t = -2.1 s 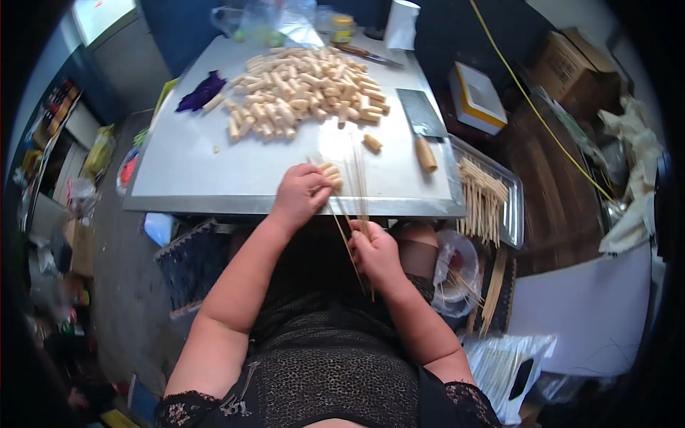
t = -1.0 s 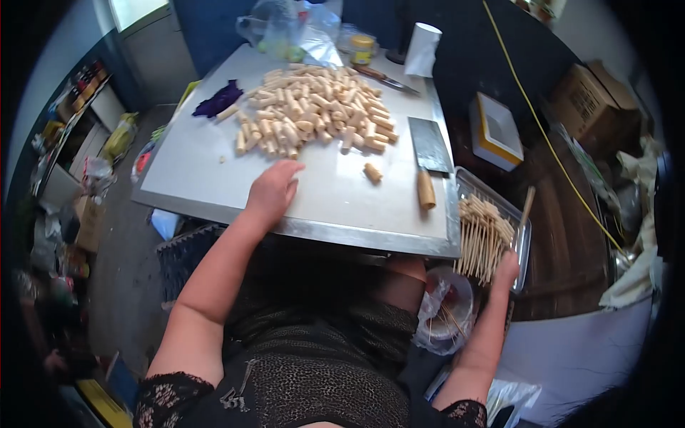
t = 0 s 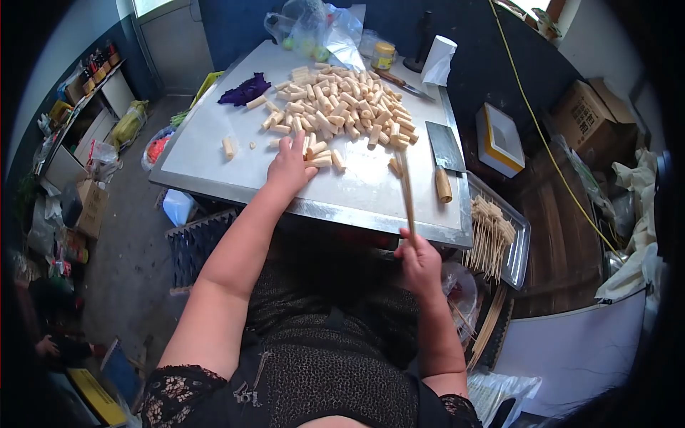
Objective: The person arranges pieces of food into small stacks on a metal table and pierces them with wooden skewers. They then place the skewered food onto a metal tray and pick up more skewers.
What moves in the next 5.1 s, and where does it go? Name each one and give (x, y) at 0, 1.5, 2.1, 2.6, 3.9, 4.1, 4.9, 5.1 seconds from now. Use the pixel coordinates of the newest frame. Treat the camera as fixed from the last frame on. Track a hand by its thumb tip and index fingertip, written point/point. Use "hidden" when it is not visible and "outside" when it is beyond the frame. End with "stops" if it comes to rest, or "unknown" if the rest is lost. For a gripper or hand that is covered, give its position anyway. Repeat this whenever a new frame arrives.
bunch of wooden skewers: (411, 219) (384, 213) (370, 229) (390, 251) (379, 262) (374, 240) (405, 260) (387, 264)
stack of beige food rolls: (317, 157) (343, 199) (343, 198) stops
left hand: (313, 165)/(304, 141) (341, 221)/(348, 178) (341, 223)/(345, 179) (330, 217)/(331, 171) (337, 204)/(337, 199) (337, 203)/(336, 199) (340, 199)/(337, 192) (342, 203)/(338, 197)
right hand: (405, 243)/(402, 231) (380, 216)/(372, 206) (365, 241)/(362, 229) (386, 265)/(382, 260) (369, 274)/(368, 270) (364, 248)/(362, 246) (398, 269)/(388, 266) (380, 282)/(373, 275)

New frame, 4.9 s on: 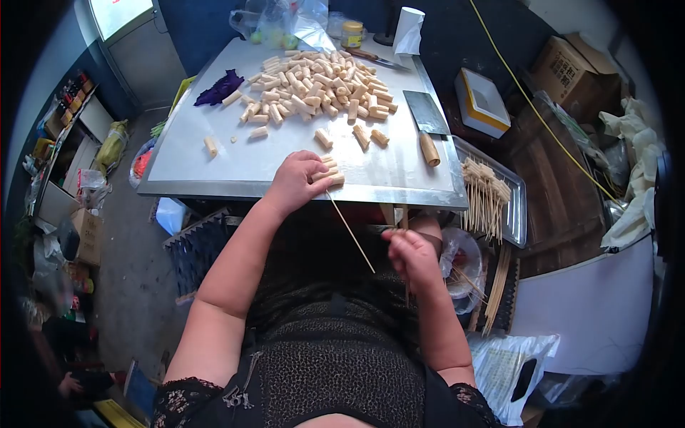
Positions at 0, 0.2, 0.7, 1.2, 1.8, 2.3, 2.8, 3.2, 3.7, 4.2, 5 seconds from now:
bunch of wooden skewers: (400, 227) (383, 235) (381, 236) (357, 204) (507, 198) (497, 212) (520, 211) (515, 211) (478, 187) (344, 149) (347, 139)
stack of beige food rolls: (330, 171) (329, 171) (330, 171) (329, 169) (493, 143) (489, 177) (489, 177) (489, 177) (489, 177) (489, 177) hidden
stack of beige food rolls: hidden hidden hidden hidden hidden hidden hidden (255, 110) (260, 121) (323, 160) (320, 171)
left hand: (326, 176)/(322, 170) (329, 180)/(324, 174) (326, 179)/(322, 176) (326, 180)/(322, 177) (327, 169)/(324, 155) (329, 173)/(329, 160) (303, 162)/(303, 150) (269, 120)/(260, 101) (271, 126)/(267, 119) (330, 176)/(325, 134) (320, 192)/(311, 163)
right hand: (395, 237)/(385, 236) (378, 253)/(371, 247) (373, 253)/(369, 249) (350, 218)/(347, 213) (489, 211)/(490, 202) (492, 212)/(491, 210) (513, 229)/(511, 227) (511, 231)/(508, 227) (478, 213)/(473, 206) (345, 170)/(347, 162) (337, 149)/(341, 144)

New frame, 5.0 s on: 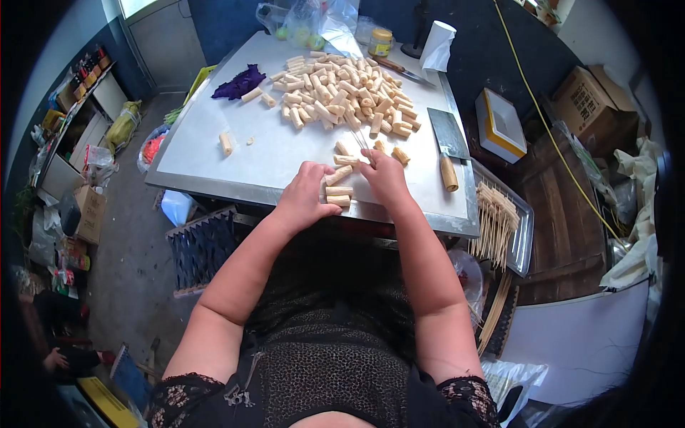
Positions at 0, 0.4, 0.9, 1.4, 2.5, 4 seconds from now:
bunch of wooden skewers: (369, 155) (348, 154) (378, 228) (373, 224) (386, 268) (381, 240)
left hand: (337, 207)/(331, 177) (342, 212)/(341, 172) (346, 210)/(341, 173) (346, 210)/(335, 161) (336, 196)/(334, 191) (341, 197)/(336, 192)
right hand: (358, 164)/(362, 159) (351, 166)/(354, 164) (370, 235)/(373, 213) (370, 234)/(367, 215) (379, 279)/(378, 276) (380, 261)/(374, 253)

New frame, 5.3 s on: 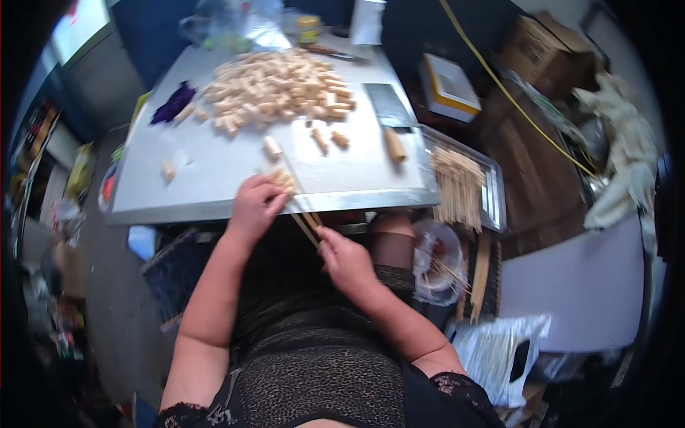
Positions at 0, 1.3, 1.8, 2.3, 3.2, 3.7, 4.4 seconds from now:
bunch of wooden skewers: (314, 219) (487, 199) (490, 207) (496, 206) (435, 212) (402, 229) (326, 207)
stack of beige food rolls: (281, 182) (471, 167) (471, 167) (471, 167) (471, 167) hidden hidden
stack of beige food rolls: hidden hidden hidden (327, 135) (261, 154) (277, 164) (285, 179)
single beige food roll: (168, 170) (168, 170) (168, 170) (168, 170) (239, 130) hidden hidden
left hand: (283, 197)/(280, 194) (292, 182)/(295, 171) (295, 166)/(285, 148) (344, 144)/(332, 135) (234, 145)/(237, 131) (287, 179)/(272, 147) (294, 206)/(282, 175)
right hand: (325, 241)/(321, 232) (480, 205)/(481, 201) (492, 215)/(490, 213) (489, 227)/(486, 221) (439, 236)/(434, 226) (399, 255)/(388, 245) (318, 212)/(316, 194)

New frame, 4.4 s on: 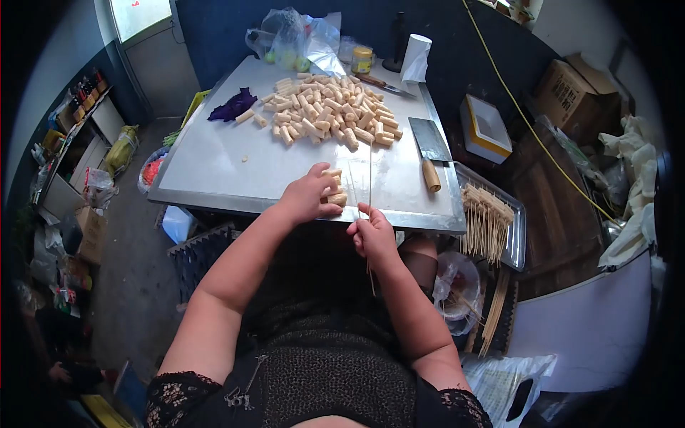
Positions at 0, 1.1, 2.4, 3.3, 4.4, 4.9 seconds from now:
bunch of wooden skewers: (366, 219) (355, 210) (356, 214) (373, 242) (355, 209) (356, 201)
stack of beige food rolls: (334, 188) (330, 187) (327, 185) (324, 185) (325, 179) (324, 178)
left hand: (337, 214)/(331, 186) (336, 213)/(323, 165) (331, 208)/(322, 171) (315, 199)/(310, 192) (327, 202)/(318, 160) (330, 195)/(322, 164)
right hand: (358, 221)/(358, 207) (350, 215)/(346, 201) (355, 221)/(350, 208) (371, 257)/(367, 242) (350, 211)/(348, 197) (351, 209)/(348, 195)

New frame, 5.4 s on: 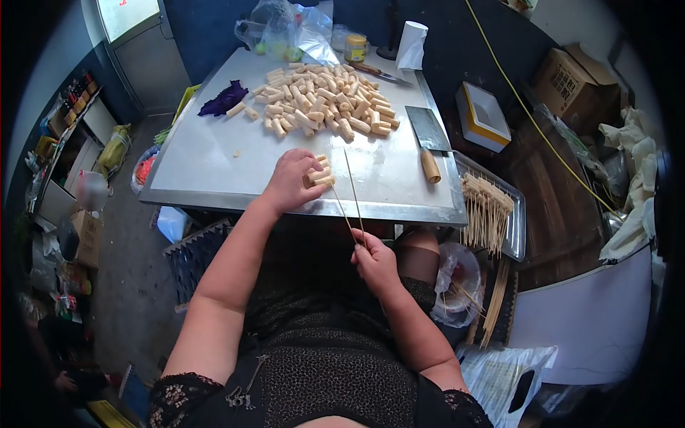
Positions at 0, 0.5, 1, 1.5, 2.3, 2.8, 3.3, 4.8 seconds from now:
bunch of wooden skewers: (360, 235) (360, 233) (357, 226) (351, 213) (356, 241) (357, 238) (344, 222) (483, 206)
stack of beige food rolls: (320, 171) (321, 170) (320, 170) (320, 170) (331, 183) (330, 182) (329, 180) (482, 183)
left hand: (320, 188)/(316, 165) (318, 183)/(316, 177) (318, 183)/(317, 178) (317, 183)/(315, 179) (330, 193)/(323, 184) (330, 192)/(324, 186) (328, 192)/(325, 189) (341, 191)/(342, 176)
right hand: (356, 246)/(352, 232) (356, 242)/(350, 231) (355, 240)/(350, 229) (349, 227)/(346, 216) (373, 270)/(363, 282) (380, 268)/(371, 262) (359, 267)/(357, 253) (485, 214)/(486, 211)

